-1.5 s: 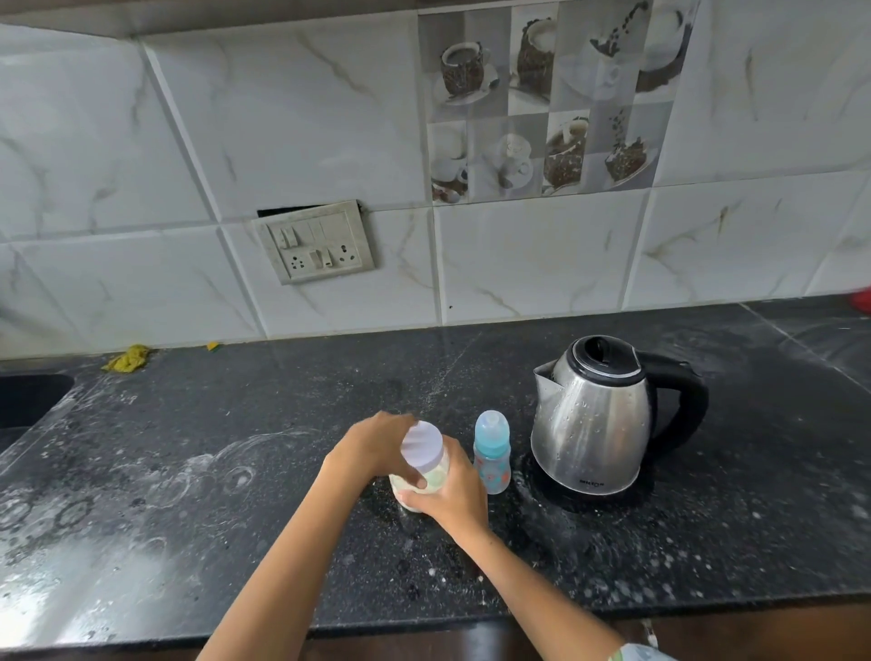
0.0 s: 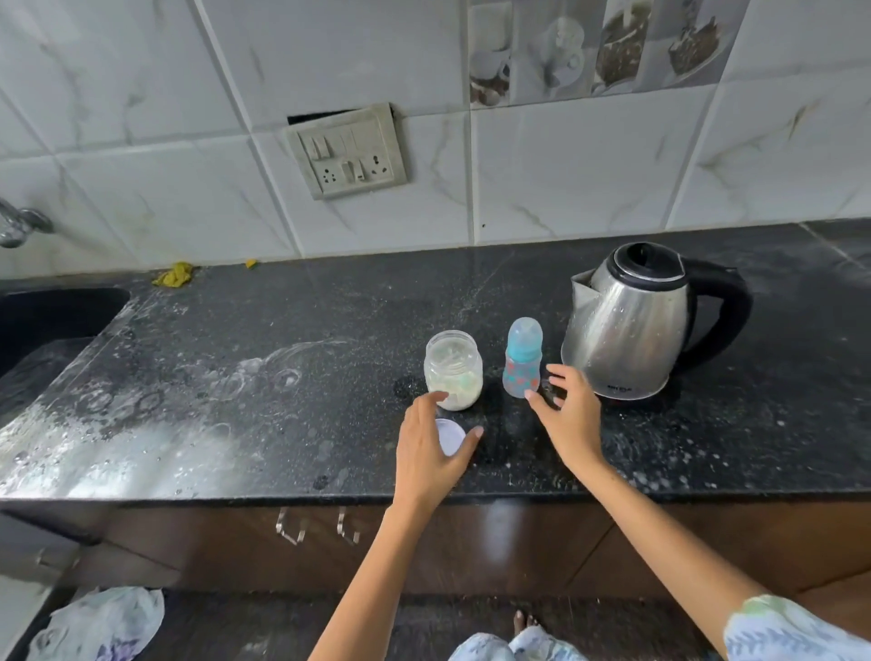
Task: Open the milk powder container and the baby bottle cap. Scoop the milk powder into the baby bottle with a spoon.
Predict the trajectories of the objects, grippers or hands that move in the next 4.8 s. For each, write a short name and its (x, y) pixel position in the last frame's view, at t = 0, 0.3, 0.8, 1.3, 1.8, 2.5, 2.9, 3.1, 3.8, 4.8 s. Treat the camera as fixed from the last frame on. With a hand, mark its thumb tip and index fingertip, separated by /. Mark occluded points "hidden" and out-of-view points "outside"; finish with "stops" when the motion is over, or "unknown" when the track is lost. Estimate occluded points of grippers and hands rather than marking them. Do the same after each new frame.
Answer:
clear milk powder jar: (453, 372) (453, 372) (453, 372) (453, 372) (453, 372) (453, 372) (453, 372) (454, 369) (474, 361) (477, 366)
blue bottle cap with clear dome: (524, 341) (524, 342) (531, 320) (518, 315) (504, 328) (527, 440) stops
left hand: (485, 423)/(453, 394) (531, 363)/(532, 309) (543, 338)/(549, 291) (537, 329)/(525, 289) (521, 344)/(504, 303) (551, 465)/(535, 419) (490, 400)/(460, 375) (482, 389)/(430, 364) (500, 385)/(462, 331) (506, 391)/(483, 332)
right hand: (521, 394)/(543, 369) (509, 379)/(526, 346) (512, 363)/(538, 343) (507, 369)/(530, 339) (497, 384)/(532, 364) (567, 413)/(576, 408) (540, 351)/(543, 347) (523, 333)/(526, 329) (507, 333)/(499, 325) (493, 369)/(478, 370)

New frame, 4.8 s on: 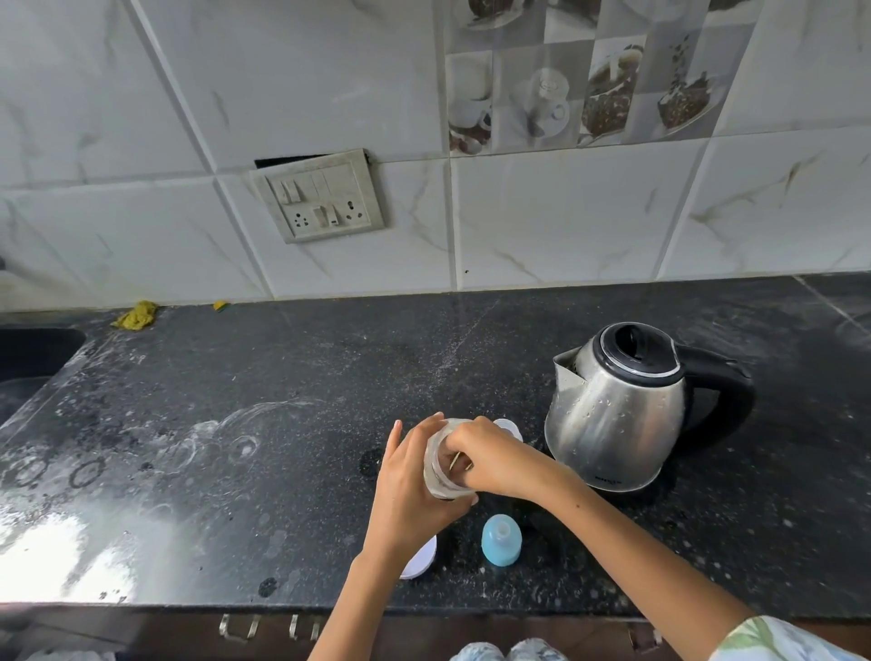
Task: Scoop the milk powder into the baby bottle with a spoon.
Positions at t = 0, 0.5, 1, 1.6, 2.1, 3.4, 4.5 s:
clear milk powder jar: (446, 461) (435, 464) (444, 472) (444, 473) (440, 463) (428, 462) (424, 453)
small mint-green scoop: hidden hidden (437, 465) (449, 467) (461, 468) (456, 441) (546, 429)
left hand: (478, 495)/(453, 424) (462, 499)/(427, 425) (469, 506)/(439, 433) (473, 504)/(447, 435) (462, 501)/(433, 425) (455, 485)/(411, 435) (523, 464)/(503, 426)
right hand: (464, 466)/(447, 465) (456, 474)/(455, 468) (476, 466)/(468, 479) (461, 479)/(444, 486) (474, 468)/(474, 460) (484, 448)/(485, 447) (575, 444)/(577, 442)

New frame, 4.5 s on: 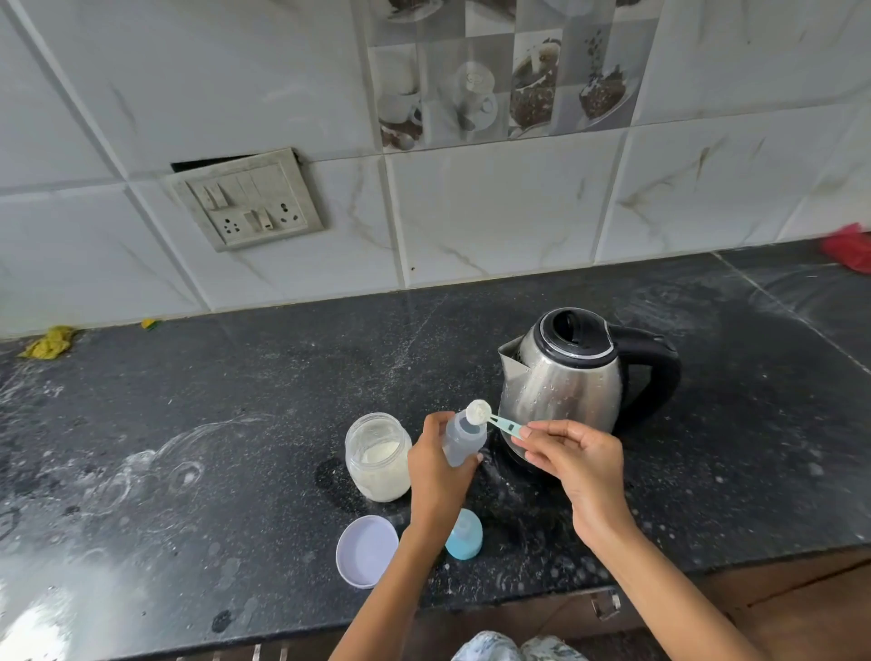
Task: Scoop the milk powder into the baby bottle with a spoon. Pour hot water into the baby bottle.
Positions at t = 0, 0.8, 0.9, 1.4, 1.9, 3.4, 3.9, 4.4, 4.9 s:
translucent baby bottle: (464, 436) (467, 440) (466, 439) (467, 443) (466, 454) (468, 459) (489, 448) (524, 420) (533, 410)
small mint-green scoop: (495, 420) (487, 427) (486, 423) (481, 430) (483, 424) hidden hidden hidden hidden
steel kettle with black handle: (569, 387) (569, 387) (569, 387) (569, 387) (569, 387) (569, 387) (565, 391) (577, 394) (621, 399)
left hand: (478, 456)/(455, 421) (481, 457)/(463, 417) (485, 457)/(463, 417) (487, 461)/(464, 423) (487, 469)/(458, 434) (495, 472)/(448, 421) (494, 458)/(459, 429) (514, 438)/(483, 408) (522, 433)/(498, 396)
right hand: (524, 431)/(526, 429) (516, 437)/(502, 428) (514, 444)/(500, 434) (514, 450)/(500, 438) (510, 429)/(500, 420) (623, 397)/(625, 386) (624, 367)/(631, 338) (629, 380)/(625, 338) (658, 371)/(645, 325)

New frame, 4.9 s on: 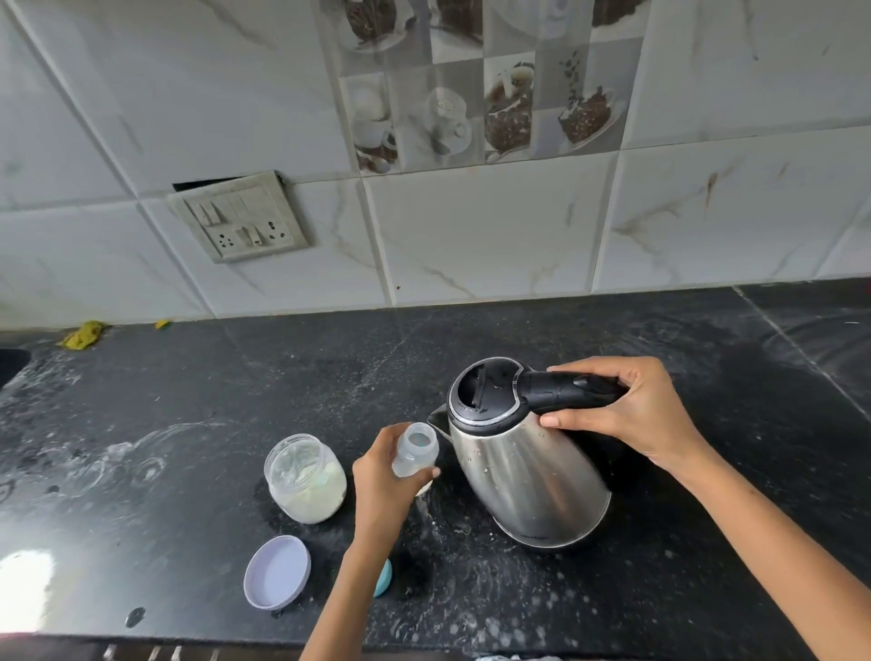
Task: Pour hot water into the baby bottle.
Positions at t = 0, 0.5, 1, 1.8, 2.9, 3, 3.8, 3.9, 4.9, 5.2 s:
translucent baby bottle: (415, 455) (409, 449) (406, 445) (405, 443) (400, 439) (401, 438) (394, 441) (393, 440) (395, 450) (395, 451)
steel kettle with black handle: (524, 452) (520, 453) (514, 449) (516, 447) (509, 445) stops
left hand: (441, 473)/(417, 432) (433, 469)/(411, 427) (428, 463)/(408, 422) (428, 463)/(408, 421) (421, 457)/(401, 414) (420, 457)/(400, 414) (413, 458)/(393, 416) (413, 458)/(393, 416) (418, 466)/(395, 427) (420, 463)/(394, 425)
right hand: (548, 429)/(547, 375) (539, 430)/(535, 375) (527, 420)/(524, 368) (526, 413)/(522, 365) (514, 406)/(511, 364) (511, 405)/(509, 365) (501, 403)/(501, 365) stops

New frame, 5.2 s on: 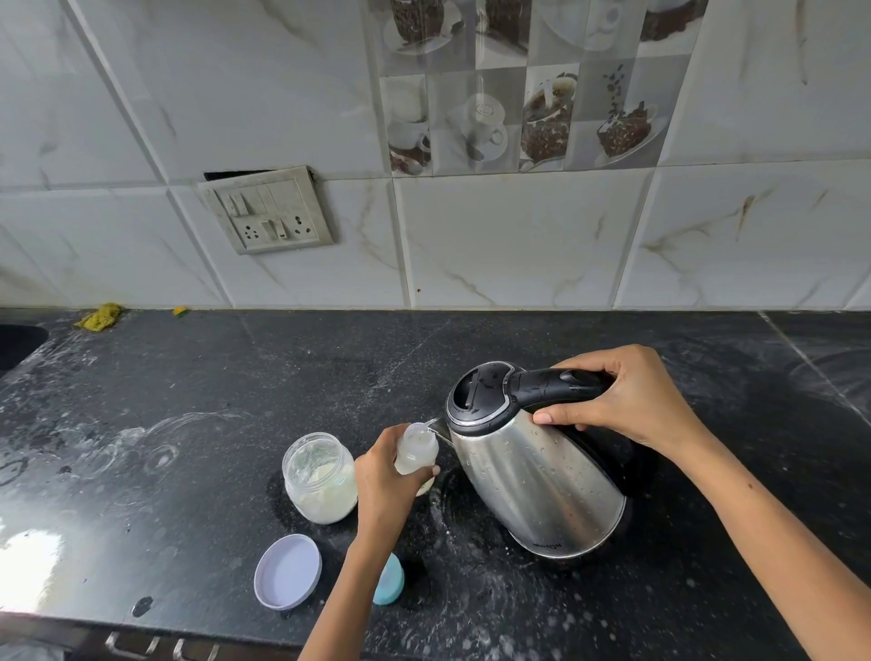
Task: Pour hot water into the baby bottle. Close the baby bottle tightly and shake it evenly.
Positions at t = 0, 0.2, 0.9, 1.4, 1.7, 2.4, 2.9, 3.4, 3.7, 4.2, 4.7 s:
translucent baby bottle: (415, 457) (421, 454) (425, 450) (385, 466) (336, 497) (380, 544) (389, 552) (389, 552) (388, 551) (378, 534) (346, 490)
blue bottle cap with clear dome: (386, 579) (386, 579) (386, 579) (386, 579) (386, 579) (441, 517) (399, 518) (401, 519) (407, 515) (399, 460) (370, 391)
left hand: (439, 471)/(416, 430) (445, 469)/(420, 429) (449, 460)/(419, 418) (411, 480)/(383, 431) (359, 515)/(336, 457) (399, 568)/(384, 508) (405, 561)/(395, 516) (407, 560)/(394, 521) (404, 563)/(393, 524) (390, 525)/(388, 477) (337, 436)/(361, 399)
right hand: (538, 421)/(537, 381) (548, 424)/(548, 380) (591, 457)/(605, 412) (559, 454)/(562, 425) (384, 592)/(390, 543) (422, 538)/(444, 500) (378, 542)/(389, 488) (372, 563)/(385, 480) (364, 540)/(409, 497) (373, 535)/(404, 480) (328, 502)/(363, 443)

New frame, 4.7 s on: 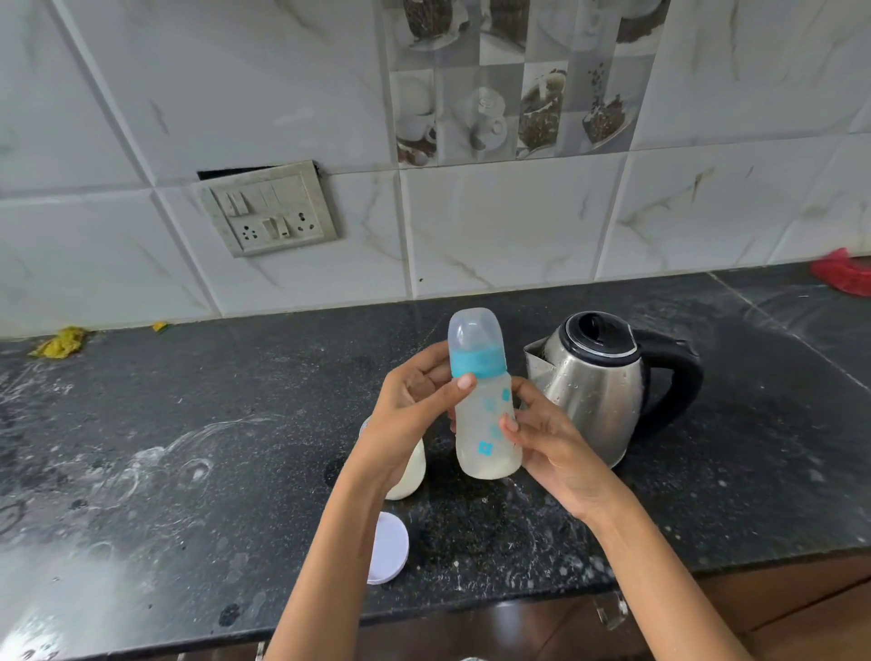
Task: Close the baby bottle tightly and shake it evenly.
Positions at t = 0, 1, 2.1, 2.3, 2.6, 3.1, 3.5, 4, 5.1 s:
translucent baby bottle: (486, 427) (507, 421) (510, 437) (508, 446) (519, 444) (516, 435) (512, 438) (524, 457) (530, 469)
blue bottle cap with clear dome: (476, 343) (480, 352) (495, 363) (508, 372) (545, 371) (523, 358) (525, 363) (536, 385) (587, 419)
left hand: (469, 380)/(474, 350) (489, 355)/(471, 324) (526, 384)/(491, 333) (527, 399)/(503, 341) (529, 436)/(501, 372) (539, 435)/(531, 402) (538, 434)/(528, 396) (534, 435)/(539, 441) (501, 552)/(487, 515)
right hand: (497, 427)/(480, 390) (480, 423)/(512, 379) (482, 436)/(523, 380) (482, 444)/(526, 371) (512, 447)/(558, 334) (519, 415)/(530, 325) (515, 415)/(516, 350) (525, 458)/(544, 359) (537, 487)/(569, 414)

